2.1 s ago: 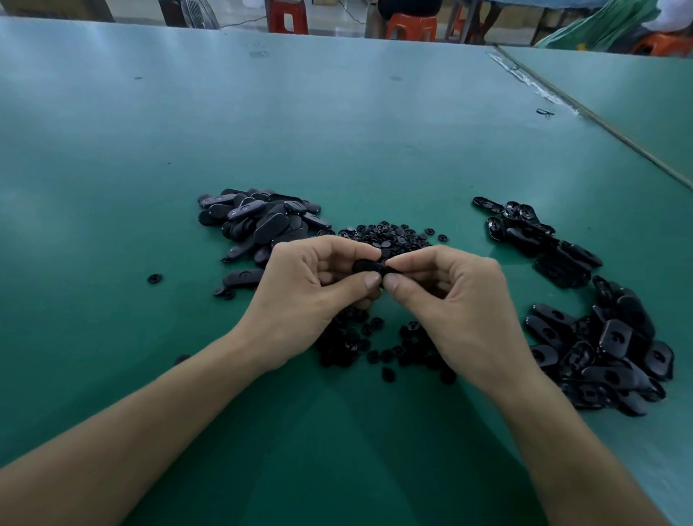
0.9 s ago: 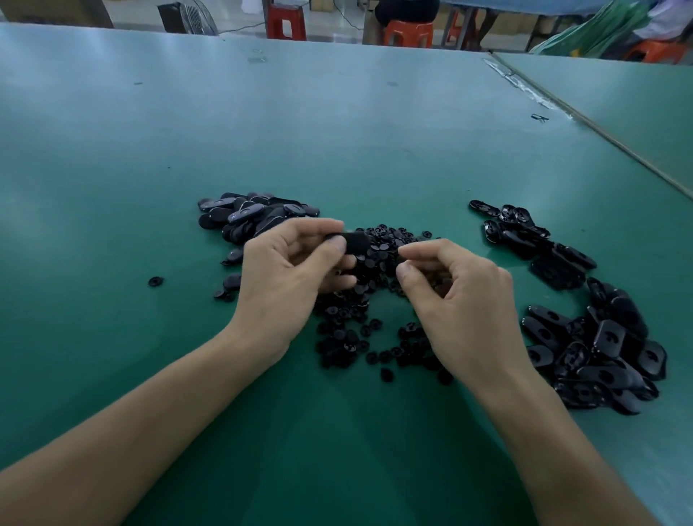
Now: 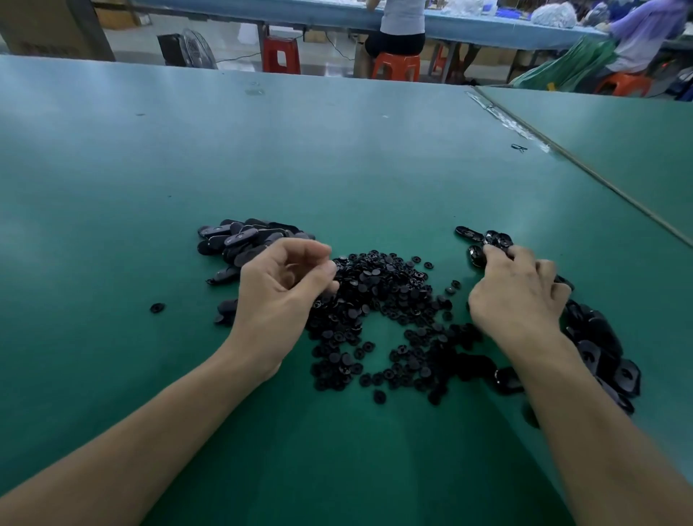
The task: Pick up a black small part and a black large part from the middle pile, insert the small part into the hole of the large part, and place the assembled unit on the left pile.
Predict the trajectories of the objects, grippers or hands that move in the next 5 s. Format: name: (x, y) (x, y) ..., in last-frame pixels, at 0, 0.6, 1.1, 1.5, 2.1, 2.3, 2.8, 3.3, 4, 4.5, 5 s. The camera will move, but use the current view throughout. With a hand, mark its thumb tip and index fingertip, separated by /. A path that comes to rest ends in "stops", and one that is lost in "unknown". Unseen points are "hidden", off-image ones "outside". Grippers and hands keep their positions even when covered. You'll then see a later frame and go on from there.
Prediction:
black oval plastic shell: (480, 256) (479, 258) (476, 260) (388, 265) (366, 282) (366, 282) (360, 272) (339, 257) (354, 273) (355, 282) (356, 288)
small black round button: hidden hidden hidden hidden hidden hidden hidden hidden (383, 289) (370, 285) (365, 291)
left hand: (329, 267)/(329, 254) (312, 245)/(318, 250) (335, 261)/(337, 268) (360, 275)/(357, 281) (357, 288)/(359, 265) (356, 283)/(359, 272) (367, 286)/(363, 270) (331, 261)/(347, 239) (346, 278)/(351, 260) (350, 286)/(358, 269) (359, 294)/(368, 279)
right hand: (490, 290)/(488, 247) (479, 255)/(480, 245) (488, 253)/(482, 250) (392, 256)/(383, 251) (371, 283)/(373, 273) (371, 285)/(375, 282) (373, 288)/(375, 284) (374, 297)/(377, 291) (385, 289)/(383, 292) (381, 286)/(371, 278) (368, 296)/(361, 289)

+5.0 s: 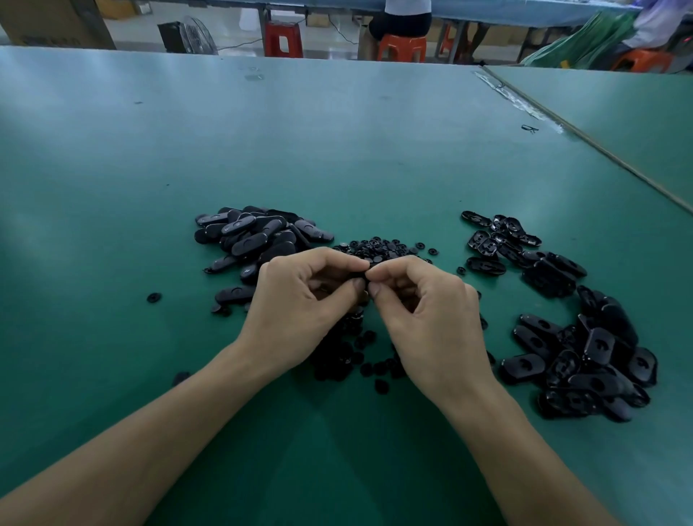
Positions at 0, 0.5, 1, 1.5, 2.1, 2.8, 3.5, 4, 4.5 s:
black oval plastic shell: (357, 275) (360, 278) (352, 272) (364, 274) (365, 275) (313, 236) hidden hidden hidden
black oval plastic shell: (485, 266) (485, 266) (485, 266) (485, 266) (485, 266) (479, 265) (417, 251) (368, 276) (354, 260)
left hand: (360, 282)/(369, 266) (368, 287)/(375, 269) (359, 278)/(364, 265) (363, 284)/(363, 260) (365, 285)/(365, 263) (308, 242)/(307, 230) (341, 257)/(335, 236) (359, 275)/(366, 262) (336, 255)/(335, 253)
right hand: (370, 284)/(361, 276) (373, 286)/(369, 281) (369, 286)/(357, 275) (374, 283)/(369, 261) (372, 282)/(370, 280) (485, 281)/(479, 246) (432, 250)/(415, 239) (376, 279)/(374, 271) (379, 294)/(382, 289)

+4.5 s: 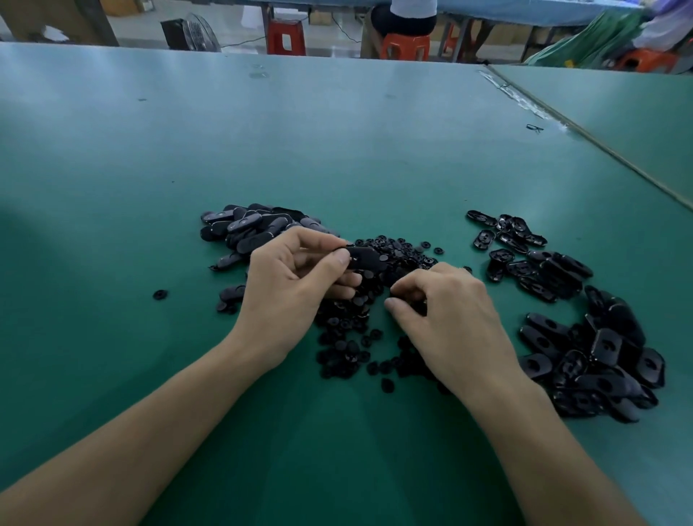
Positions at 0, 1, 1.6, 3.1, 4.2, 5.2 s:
black oval plastic shell: (362, 258) (358, 268) (367, 270) (364, 285) (366, 275) (315, 240)
small black round button: hidden (397, 280) (381, 267) (375, 283) hidden hidden
left hand: (343, 254)/(342, 251) (346, 266)/(347, 256) (359, 280)/(361, 265) (368, 290)/(371, 275) (370, 283)/(368, 263) (312, 243)/(314, 230)
right hand: (385, 293)/(388, 288) (405, 278)/(393, 272) (384, 269)/(375, 259) (377, 284)/(388, 291) (373, 285)/(373, 269) (480, 273)/(477, 249)

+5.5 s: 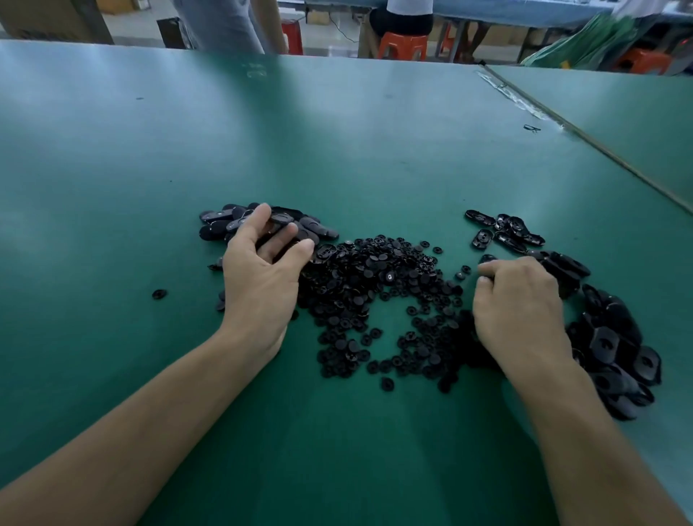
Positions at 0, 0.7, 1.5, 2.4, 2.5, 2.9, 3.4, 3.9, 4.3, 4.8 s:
black oval plastic shell: (489, 262) (483, 271) (443, 250) (363, 262) (362, 259) (360, 261) (366, 270) (368, 279) stops
small black round button: hidden hidden hidden hidden hidden (401, 265) (378, 270) (377, 280) (374, 279) hidden
left hand: (306, 242)/(264, 205) (357, 267)/(355, 261) (377, 274)/(371, 250) (351, 262)/(352, 250) (348, 262)/(349, 251) (350, 263)/(350, 251) (361, 277)/(364, 264) (366, 286)/(369, 271) (368, 286)/(372, 269) (371, 286)/(374, 268)
right hand: (489, 280)/(481, 268) (483, 271)/(486, 260) (441, 261)/(438, 243) (381, 287)/(381, 280) (385, 284)/(383, 282) (402, 265)/(390, 258) (377, 274)/(375, 265) (379, 283)/(375, 281) (373, 284)/(371, 279) (377, 283)/(370, 263)

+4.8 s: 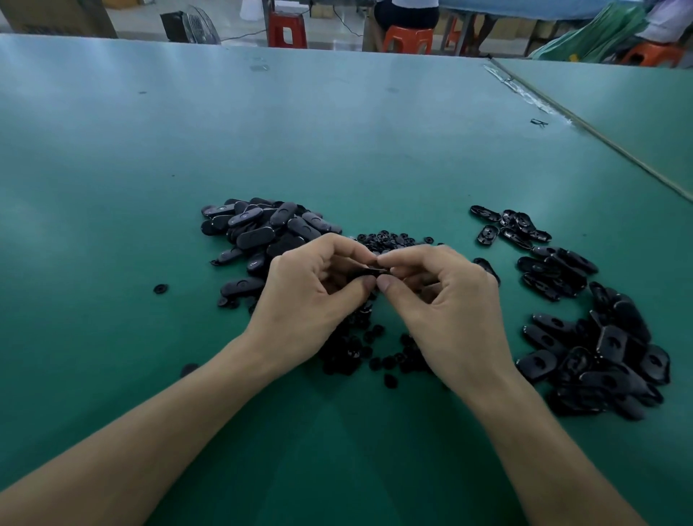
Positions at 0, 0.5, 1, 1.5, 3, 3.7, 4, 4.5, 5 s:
black oval plastic shell: (372, 271) (370, 271) (367, 271) (324, 229) hidden hidden hidden hidden hidden
black oval plastic shell: (486, 270) (486, 270) (486, 270) (484, 269) (371, 271) (360, 249) stops
left hand: (373, 281)/(377, 262) (373, 281)/(378, 263) (370, 281)/(371, 263) (321, 238)/(320, 222) (358, 268)/(363, 254) (347, 251)/(345, 239) (346, 250)/(348, 238) (344, 251)/(346, 241) (347, 255)/(348, 245)
right hand: (380, 277)/(373, 256) (380, 280)/(379, 272) (376, 277)/(376, 272) (485, 272)/(481, 251) (377, 278)/(377, 260) (357, 300)/(355, 295) (370, 293)/(356, 280) (380, 292)/(370, 289) (393, 287)/(377, 278)

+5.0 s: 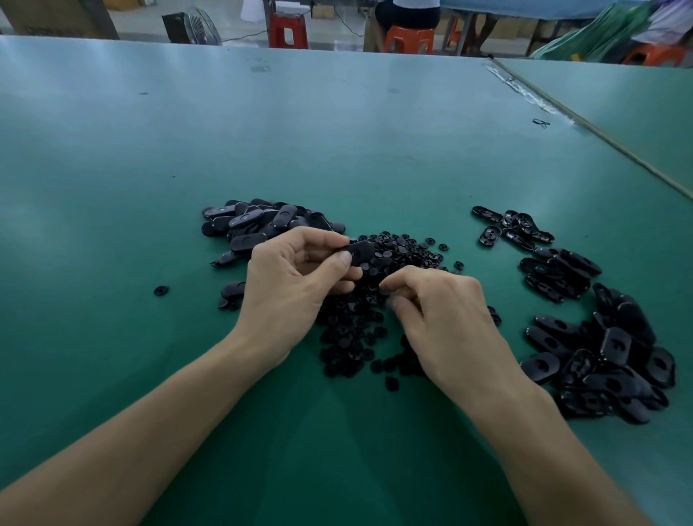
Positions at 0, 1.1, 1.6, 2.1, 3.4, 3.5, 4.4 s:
black oval plastic shell: (356, 253) (368, 267) (366, 271) (366, 276) (370, 272) (370, 274) (346, 257)
small black round button: (387, 293) (373, 278) (376, 278) (378, 280) hidden hidden hidden
left hand: (348, 256)/(348, 246) (364, 274)/(369, 263) (367, 277)/(373, 266) (373, 287)/(379, 268) (374, 283)/(378, 260) (375, 285)/(380, 262) (345, 260)/(345, 246)
right hand: (394, 288)/(378, 278) (379, 281)/(371, 268) (379, 281)/(371, 276) (380, 281)/(373, 279) (382, 280)/(379, 269) (382, 281)/(377, 274) (457, 257)/(450, 234)

